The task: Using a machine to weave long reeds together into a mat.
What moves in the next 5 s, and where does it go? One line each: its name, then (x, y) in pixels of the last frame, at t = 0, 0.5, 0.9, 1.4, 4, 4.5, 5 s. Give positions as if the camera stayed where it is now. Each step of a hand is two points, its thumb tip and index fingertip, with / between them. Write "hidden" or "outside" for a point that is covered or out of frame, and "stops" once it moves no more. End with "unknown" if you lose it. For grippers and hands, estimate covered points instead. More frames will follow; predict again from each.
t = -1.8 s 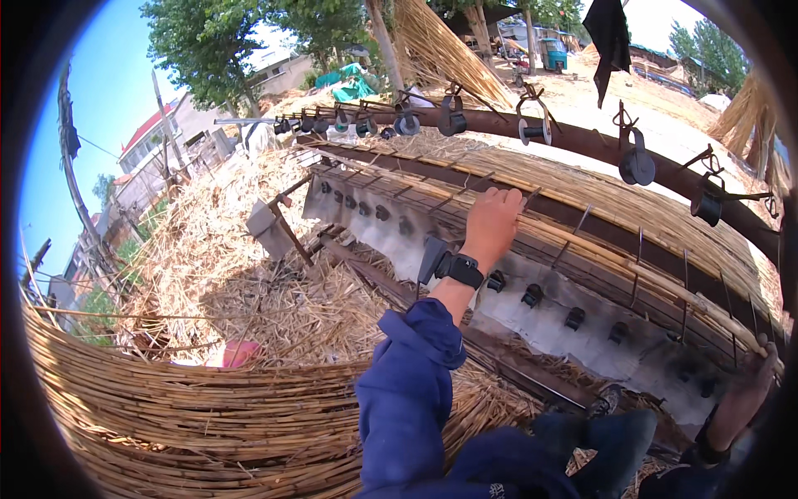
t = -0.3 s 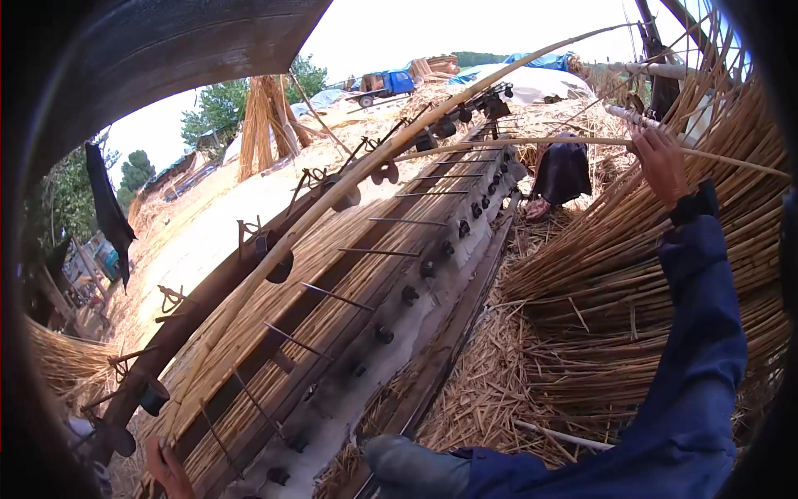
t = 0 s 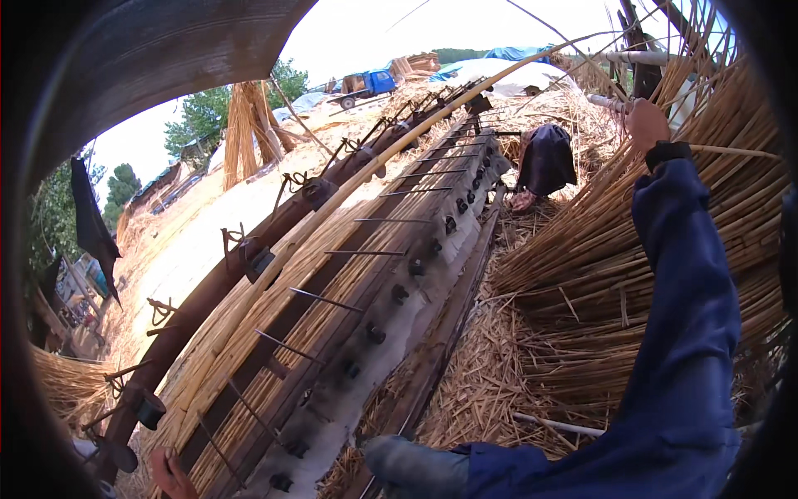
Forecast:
long tan reed: (318, 218) (315, 283) (317, 299) (314, 299) (203, 429) (261, 341) hidden
long tan reed: (692, 147) (657, 284) (657, 288) (650, 293) hidden (613, 328) (419, 365)
left hand: (173, 457)/(164, 451) (205, 426)/(202, 428) (226, 420)/(225, 423) (225, 401)/(222, 404) (214, 412)/(216, 412) (206, 430)/(189, 417) (291, 440)/(272, 415)
right hand: (627, 115)/(631, 120) (651, 281)/(655, 282) (649, 286)/(653, 288) (643, 293)/(647, 296) unknown

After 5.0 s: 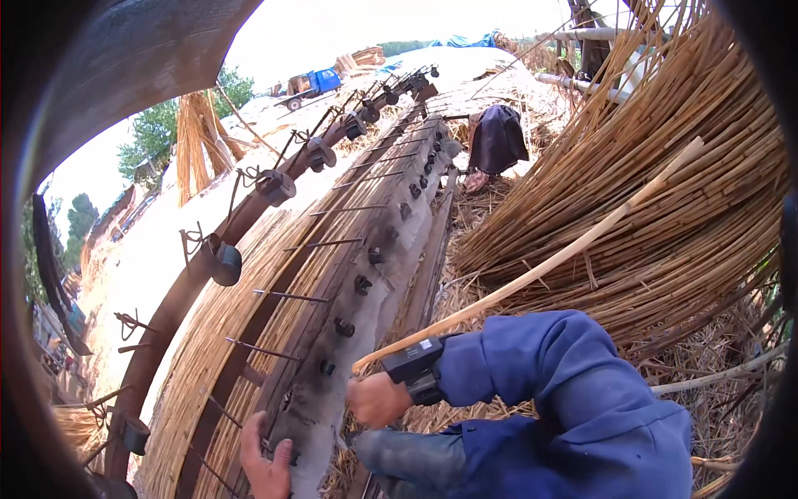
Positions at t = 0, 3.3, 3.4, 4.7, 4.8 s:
long tan reed: (393, 348) (407, 296) (415, 295) (356, 268) (357, 261)
right hand: (381, 413)/(380, 407) (410, 232)/(407, 246) (421, 233)/(418, 246) (362, 231)/(361, 238) (365, 220)/(365, 228)

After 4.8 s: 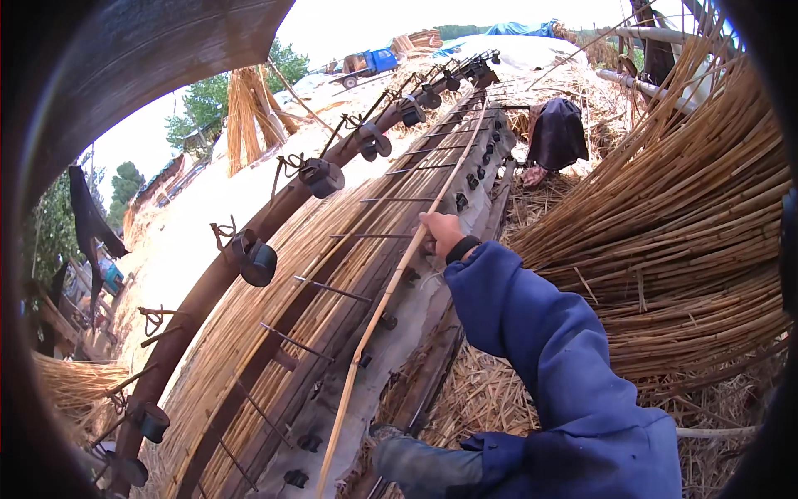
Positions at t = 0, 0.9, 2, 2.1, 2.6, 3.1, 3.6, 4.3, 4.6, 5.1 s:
long tan reed: (407, 258) (207, 439) outside outside (191, 467) outside (195, 463) (311, 283) (304, 292) (305, 290)
left hand: outside (226, 432)/(218, 428) outside outside (204, 479)/(203, 480) outside (223, 481)/(205, 473) (286, 461)/(270, 453) stops
right hand: (419, 215)/(418, 224) (358, 278)/(339, 273) (345, 266)/(344, 259) (346, 268)/(342, 261) (362, 241)/(353, 235) (363, 239)/(351, 233) (345, 268)/(334, 254) (326, 311)/(319, 300) (315, 323)/(307, 311) (303, 289)/(297, 288)

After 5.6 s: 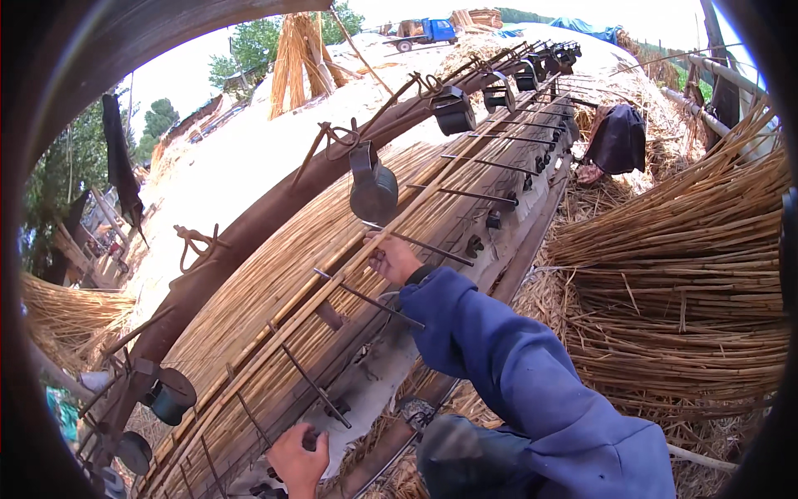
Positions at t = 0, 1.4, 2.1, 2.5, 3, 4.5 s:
left hand: (323, 439)/(311, 433) (322, 436)/(311, 427) (321, 435)/(311, 432) (407, 461)/(401, 458) (475, 482)/(470, 479) (473, 473)/(470, 471)
right hand: (373, 238)/(368, 235) (349, 235)/(358, 247) (399, 325)/(403, 333) (459, 440)/(441, 416) (460, 435)/(440, 412) (615, 337)/(616, 321)

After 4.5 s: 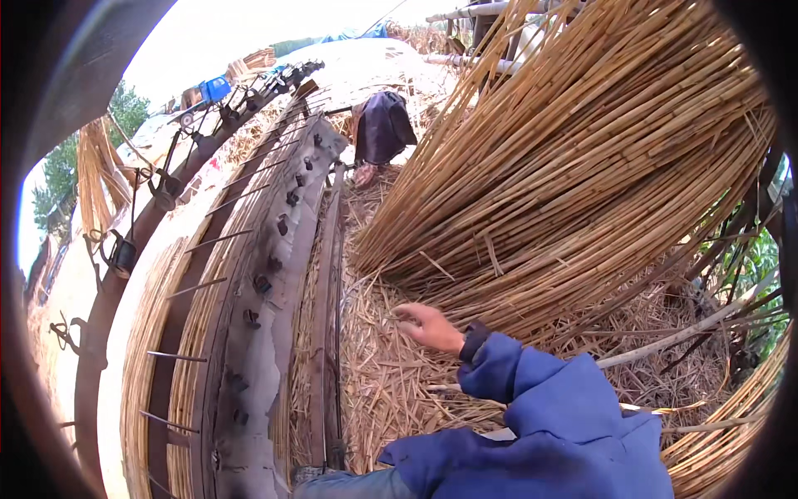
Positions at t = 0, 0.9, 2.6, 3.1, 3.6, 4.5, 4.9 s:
long tan reed: hidden (281, 341) (219, 332) (227, 367) (233, 347) hidden hidden
left hand: outside outside/(215, 490) outside outside outside outside outside
right hand: (403, 337)/(397, 321) (272, 374)/(278, 373) (228, 335)/(221, 330) (236, 381)/(228, 377) (254, 353)/(235, 343) outside outside

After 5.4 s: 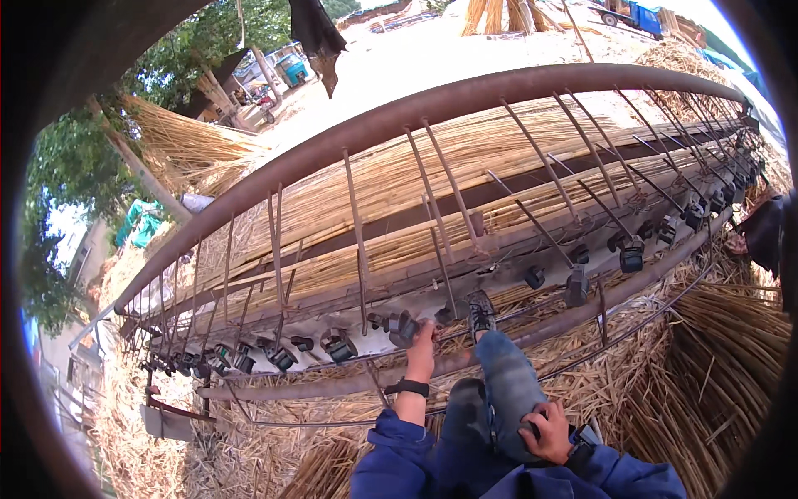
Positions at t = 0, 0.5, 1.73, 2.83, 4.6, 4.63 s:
left hand: (429, 325)/(424, 316) (448, 388)/(448, 384) (454, 409)/(452, 403) (455, 379)/(457, 372) (361, 382)/(372, 369) (382, 380)/(393, 368)
right hand: (523, 431)/(526, 420) (515, 431)/(517, 417) (641, 400)/(650, 386) unknown

